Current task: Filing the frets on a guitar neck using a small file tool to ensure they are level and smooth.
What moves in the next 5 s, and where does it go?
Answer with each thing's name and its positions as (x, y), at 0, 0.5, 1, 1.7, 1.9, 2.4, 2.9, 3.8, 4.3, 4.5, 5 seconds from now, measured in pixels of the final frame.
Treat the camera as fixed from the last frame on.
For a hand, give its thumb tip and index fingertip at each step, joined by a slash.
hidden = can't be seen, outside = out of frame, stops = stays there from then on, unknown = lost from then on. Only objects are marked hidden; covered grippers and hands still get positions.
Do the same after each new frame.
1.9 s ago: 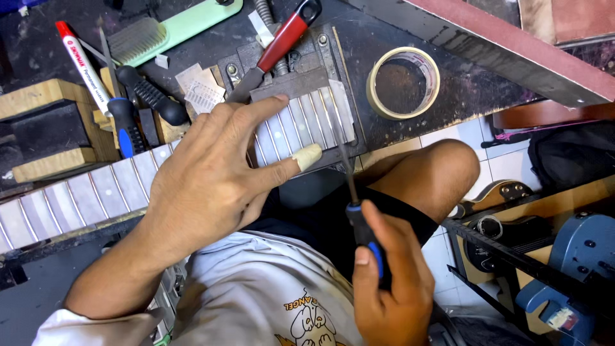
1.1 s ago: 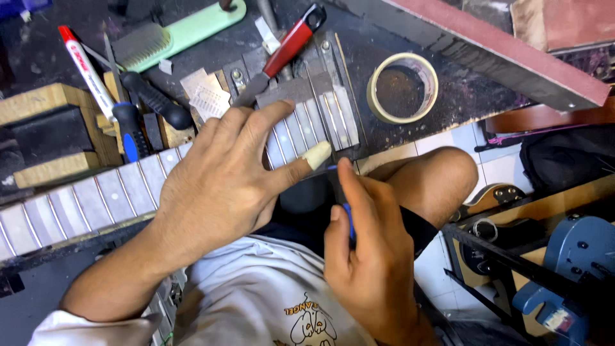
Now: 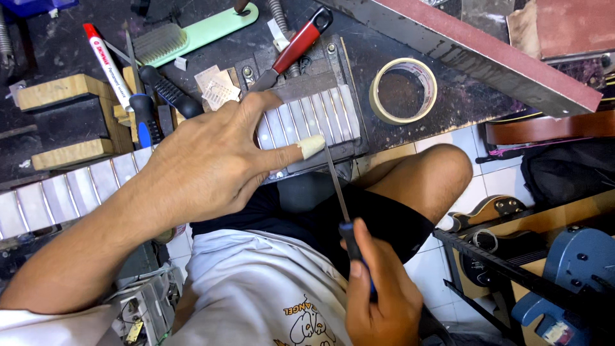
small file with black and blue handle: (346, 216) (344, 208) (344, 208) (322, 134) (340, 193) (338, 183) (335, 167) (333, 160) (331, 151) (345, 190) (343, 164)
left hand: (270, 164)/(307, 148) (275, 163)/(313, 142) (275, 158)/(307, 143) (272, 160)/(306, 131) (271, 159)/(306, 133) (274, 159)/(309, 123) (276, 164)/(304, 119) (287, 166)/(301, 119) (287, 164)/(297, 121) (286, 164)/(298, 123) (288, 165)/(309, 123)
right hand: (362, 262)/(360, 224) (358, 251)/(354, 215) (358, 255)/(353, 214) (329, 186)/(327, 142) (356, 241)/(352, 197) (357, 228)/(352, 185) (356, 213)/(349, 169) (349, 206)/(348, 161) (350, 198)/(345, 151) (367, 233)/(359, 188) (360, 209)/(359, 166)

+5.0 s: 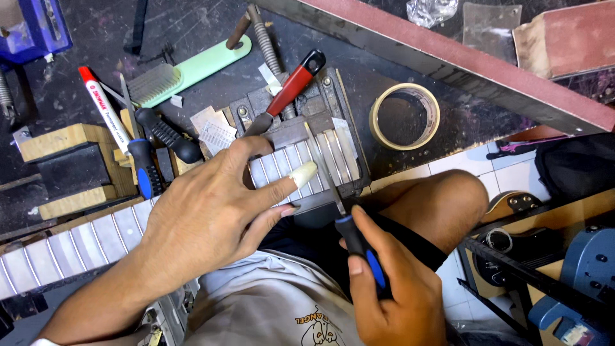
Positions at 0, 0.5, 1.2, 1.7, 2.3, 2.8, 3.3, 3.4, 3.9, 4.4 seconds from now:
small file with black and blue handle: (341, 210) (329, 196) (344, 236) (345, 237) (338, 221) (339, 210) (347, 255) (336, 224) (347, 255) (338, 225)
left hand: (285, 210)/(305, 167) (284, 208)/(295, 171) (287, 208)/(299, 170) (286, 205)/(301, 167) (283, 211)/(296, 197) (283, 212)/(297, 194) (273, 202)/(302, 191) (290, 213)/(297, 189) (279, 208)/(306, 191) (279, 211)/(294, 196)
right hand: (361, 257)/(358, 212) (343, 259)/(342, 205) (359, 290)/(358, 235) (360, 285)/(359, 237) (353, 275)/(354, 224) (353, 259)/(354, 211) (358, 299)/(358, 259) (346, 270)/(349, 228) (358, 302)/(361, 256) (354, 273)/(354, 225)

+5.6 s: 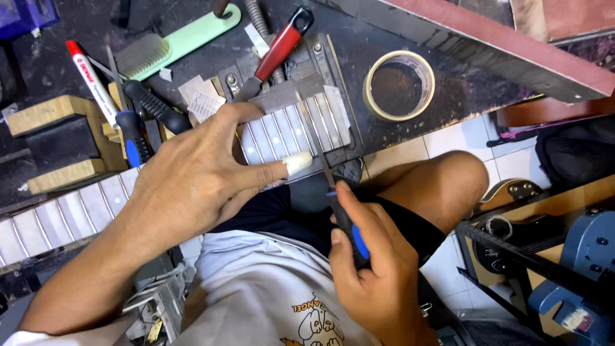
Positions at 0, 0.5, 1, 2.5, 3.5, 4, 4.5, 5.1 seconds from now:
small file with black and blue handle: (331, 184) (337, 222) (334, 208) (337, 212) (339, 196) (332, 198) (326, 175) (337, 195)
left hand: (270, 180)/(287, 164) (262, 170)/(306, 154) (271, 175)/(300, 158) (271, 173)/(297, 153) (262, 176)/(288, 160) (271, 170)/(307, 143) (268, 174)/(290, 162) (266, 178)/(284, 164)
right hand: (343, 229)/(341, 186) (342, 261)/(346, 227) (342, 253)/(347, 209) (347, 256)/(353, 211) (353, 245)/(358, 196) (338, 234)/(342, 198) (344, 223)/(344, 175) (351, 241)/(352, 193)

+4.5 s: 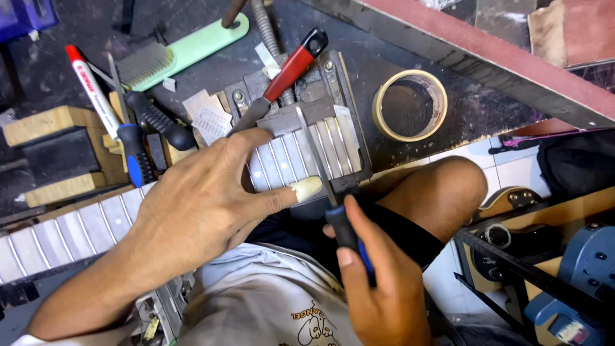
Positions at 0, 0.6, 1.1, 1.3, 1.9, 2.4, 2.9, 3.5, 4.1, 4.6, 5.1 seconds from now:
small file with black and blue handle: (332, 201) (343, 220) (334, 216) (350, 257) (344, 240) (336, 240) (335, 236) (332, 219) (338, 233) (342, 243) (339, 239)
left hand: (273, 198)/(295, 187) (270, 203)/(289, 189) (281, 198)/(288, 186) (282, 198)/(291, 188) (278, 203)/(282, 186) (279, 201)/(307, 181) (279, 201)/(306, 180) (279, 197)/(310, 175) (281, 195)/(302, 174) (282, 197)/(296, 177) (282, 197)/(303, 166)
right hand: (349, 252)/(351, 201) (356, 270)/(358, 218) (344, 263)/(345, 219) (356, 300)/(359, 262) (357, 287)/(354, 249) (337, 285)/(348, 256) (340, 285)/(347, 244) (339, 269)/(346, 226) (346, 281)/(349, 238) (349, 291)/(348, 255) (351, 287)/(343, 250)

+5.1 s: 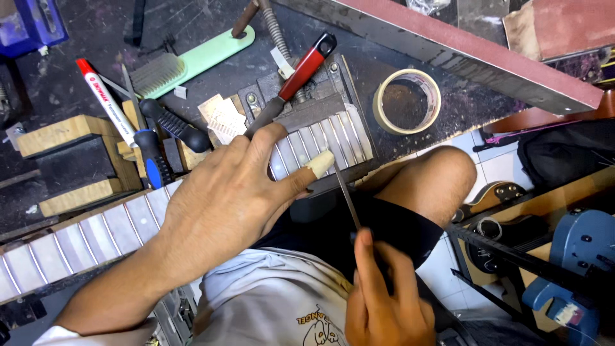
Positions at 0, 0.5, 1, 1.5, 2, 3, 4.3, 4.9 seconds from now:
small file with black and blue handle: (357, 224) (346, 196) (334, 164) (360, 233) (349, 203) (341, 186) (338, 168) (340, 187)
left hand: (303, 187)/(320, 157) (303, 193)/(317, 148) (304, 192)/(306, 158) (299, 189)/(322, 168) (302, 193)/(305, 155) (302, 191)/(313, 137) (301, 190)/(306, 162) (298, 193)/(305, 175)
right hand: (371, 268)/(362, 233) (355, 255)/(350, 209) (342, 230)/(340, 179) (368, 274)/(365, 241) (363, 265)/(352, 217) (345, 252)/(343, 202) (347, 230)/(345, 183) (353, 246)/(341, 201)

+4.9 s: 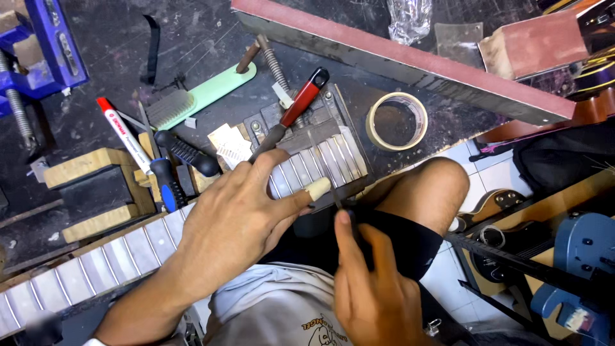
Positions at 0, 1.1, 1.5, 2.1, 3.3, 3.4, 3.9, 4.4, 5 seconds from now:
small file with black and blue handle: (339, 204) (360, 246) (342, 214) (359, 244) (331, 190) (341, 212) (355, 231) (362, 247) (359, 241)
left hand: (302, 211)/(308, 194) (276, 205)/(318, 188) (286, 211)/(312, 196) (284, 207)/(317, 191) (305, 214)/(309, 196) (303, 212)/(309, 195) (299, 209)/(318, 192) (293, 209)/(315, 194) (297, 214)/(310, 197)
right hand: (355, 258)/(341, 216) (370, 287)/(367, 255) (348, 258)/(349, 220) (365, 283)/(364, 253) (342, 245)/(336, 206) (349, 259)/(348, 224) (363, 276)/(367, 240) (373, 284)/(373, 253) (370, 281)/(371, 249)

